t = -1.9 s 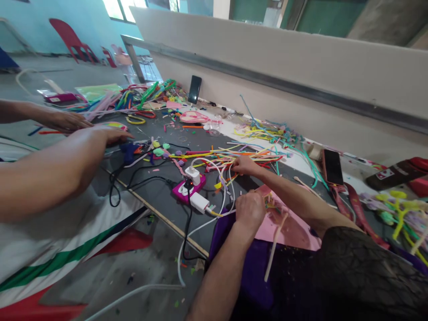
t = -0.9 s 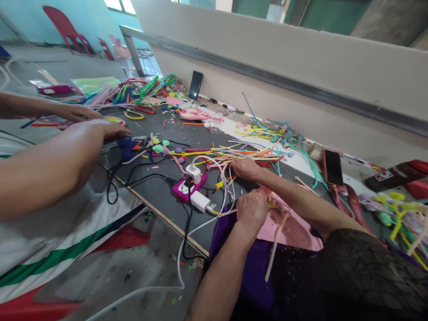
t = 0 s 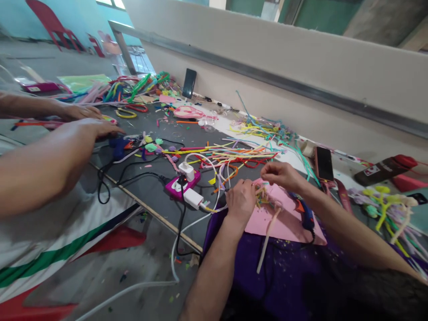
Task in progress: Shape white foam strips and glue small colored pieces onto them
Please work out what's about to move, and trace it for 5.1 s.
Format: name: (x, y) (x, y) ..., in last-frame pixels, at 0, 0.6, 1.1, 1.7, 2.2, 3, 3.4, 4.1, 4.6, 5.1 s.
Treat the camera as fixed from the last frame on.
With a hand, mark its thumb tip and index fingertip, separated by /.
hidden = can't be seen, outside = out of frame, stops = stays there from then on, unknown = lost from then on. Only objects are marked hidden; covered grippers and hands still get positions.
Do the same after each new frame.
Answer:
left hand: (253, 186)/(252, 188) (280, 207)/(272, 204) (276, 206)/(272, 203) (277, 209)/(269, 208) (272, 202)/(267, 202) (267, 197)/(262, 198) (269, 202)/(266, 202) (267, 205)/(267, 204) (270, 206)/(265, 207) (261, 199)/(260, 200)
right hand: (262, 177)/(261, 178) (245, 184)/(240, 183) (237, 185)/(232, 187) (226, 189)/(223, 191) (245, 181)/(244, 183) (284, 198)/(280, 198) (265, 188)/(262, 189) (224, 192)/(221, 192) (223, 191)/(223, 192) (243, 179)/(236, 178)

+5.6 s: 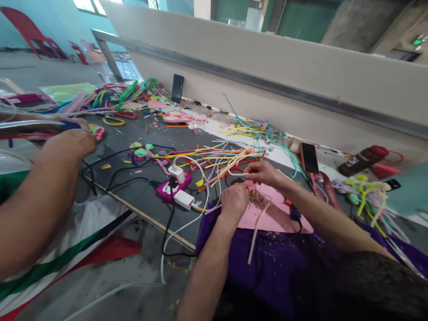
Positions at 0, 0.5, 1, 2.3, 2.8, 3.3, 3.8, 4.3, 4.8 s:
white foam strip: (255, 232) (255, 232) (255, 232) (255, 232) (255, 232) (255, 232) (255, 232) (256, 236) (265, 216)
left hand: (246, 189)/(245, 190) (242, 187)/(239, 173) (242, 187)/(242, 183) (237, 181)/(236, 168) (249, 184)/(251, 177) (251, 190)/(248, 186) (246, 190)/(244, 183) (267, 215)/(258, 214) (273, 196)/(269, 195)
right hand: (245, 177)/(245, 178) (254, 193)/(252, 196) (247, 174)/(245, 176) (255, 174)/(253, 174) (286, 193)/(281, 188) (288, 192)/(287, 188) (289, 194)/(288, 193) (292, 191)/(290, 190) (289, 194)/(287, 192)

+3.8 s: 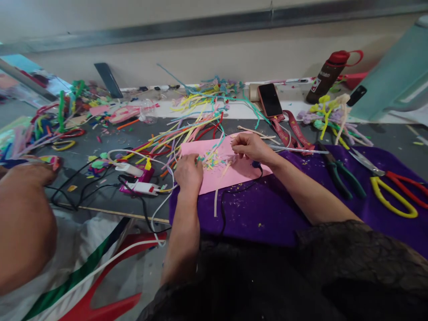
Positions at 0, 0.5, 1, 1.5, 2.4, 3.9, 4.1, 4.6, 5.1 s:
white foam strip: (217, 192) (217, 197) (211, 179) (230, 174) (239, 173) (212, 171) (211, 171) (211, 171) (204, 175)
left hand: (199, 162)/(199, 156) (223, 177)/(219, 178) (217, 158)/(216, 158) (228, 151)/(227, 154) (222, 148)/(221, 148) (201, 142)/(203, 143) stops
right hand: (235, 150)/(234, 150) (236, 146)/(235, 146) (236, 149)/(234, 149) (233, 141)/(230, 145) (221, 152)/(228, 160) (241, 143)/(243, 147) (238, 157)/(236, 159) (236, 156)/(233, 156) (240, 152)/(236, 153)

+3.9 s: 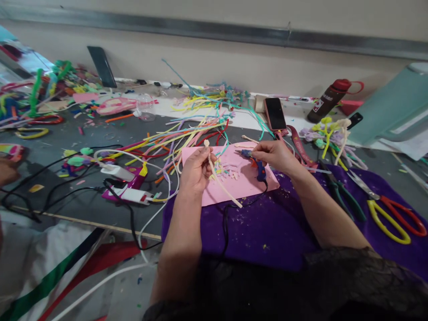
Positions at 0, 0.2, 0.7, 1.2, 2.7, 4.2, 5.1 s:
white foam strip: (221, 184) (220, 183) (221, 183) (213, 188) (205, 188) (231, 194) (230, 199)
left hand: (211, 150)/(212, 151) (210, 150)/(212, 150) (212, 150)/(212, 151) (209, 151)/(210, 152) (200, 149)/(203, 151) (236, 164)/(233, 167) (236, 166)/(232, 170)
right hand: (252, 155)/(252, 159) (246, 169)/(243, 170) (244, 168)/(239, 167) (248, 164)/(243, 164) (241, 172)/(236, 172) (240, 165)/(237, 167) (239, 165)/(240, 167)

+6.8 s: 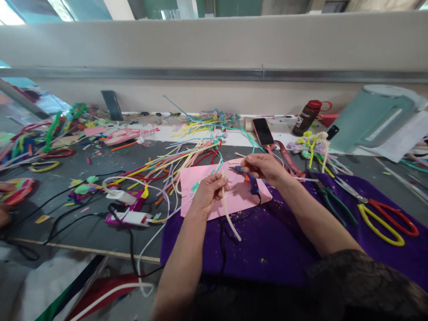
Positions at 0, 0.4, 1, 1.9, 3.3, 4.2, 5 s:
white foam strip: (227, 212) (224, 210) (222, 210) (224, 205) (222, 203) stops
blue hot glue gun: (251, 177) (248, 174) (263, 158) (250, 164) (248, 168) stops
left hand: (228, 180)/(225, 184) (224, 179)/(222, 184) (221, 177)/(220, 183) (216, 174)/(216, 179) stops
right hand: (246, 159)/(243, 168) (247, 183)/(259, 186) (261, 160)/(260, 164) (247, 179)/(243, 179) (246, 182)/(248, 188) (244, 182)/(244, 184) (243, 182)/(249, 188)

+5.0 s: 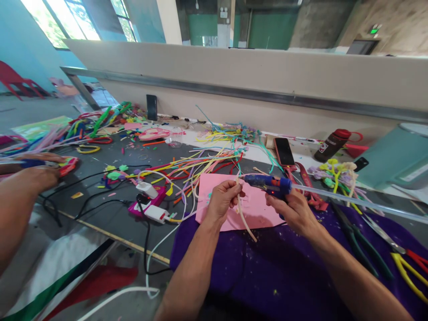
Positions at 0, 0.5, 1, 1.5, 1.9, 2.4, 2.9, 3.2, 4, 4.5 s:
right hand: (270, 198)/(274, 205) (269, 200)/(270, 204) (269, 199)/(275, 205) (269, 199)/(270, 201) (268, 199)/(274, 205) (269, 199)/(275, 207) (268, 200)/(276, 209) (268, 199)/(271, 206) (268, 196)/(266, 198) (267, 199)/(267, 203)

